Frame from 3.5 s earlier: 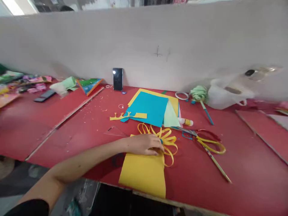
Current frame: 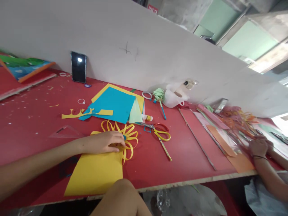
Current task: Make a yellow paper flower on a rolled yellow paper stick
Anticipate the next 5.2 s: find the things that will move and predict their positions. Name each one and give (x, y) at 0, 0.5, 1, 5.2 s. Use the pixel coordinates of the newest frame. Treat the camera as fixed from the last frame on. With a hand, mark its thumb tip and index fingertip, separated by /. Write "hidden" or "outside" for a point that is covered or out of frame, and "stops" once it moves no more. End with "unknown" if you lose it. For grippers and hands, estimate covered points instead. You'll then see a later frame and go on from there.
yellow paper sheet: (97, 169) (100, 167) hidden (104, 170)

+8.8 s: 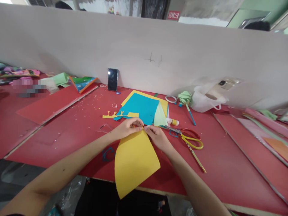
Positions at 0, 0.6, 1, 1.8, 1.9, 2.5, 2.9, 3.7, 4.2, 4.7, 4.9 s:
yellow paper sheet: (134, 160) (131, 153) (132, 157) (131, 163) stops
left hand: (143, 128)/(143, 127) (143, 129)/(144, 127) (142, 132)/(143, 130) (144, 134)/(140, 138) stops
right hand: (144, 126)/(145, 135) (145, 129)/(146, 135) (143, 131)/(145, 136) (142, 132)/(143, 136) (143, 129)/(142, 134) (141, 131)/(142, 134) (143, 130)/(143, 134) (141, 133)/(142, 135) (142, 129)/(143, 134) stops

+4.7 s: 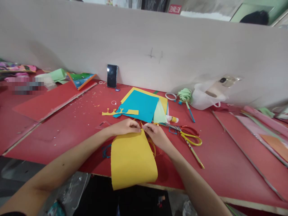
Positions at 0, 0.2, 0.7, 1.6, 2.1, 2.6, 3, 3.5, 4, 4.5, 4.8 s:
right hand: (143, 126)/(142, 132) (141, 127)/(142, 131) (143, 127)/(142, 132) (142, 128)/(142, 132) (142, 127)/(142, 132) (142, 130)/(142, 132) stops

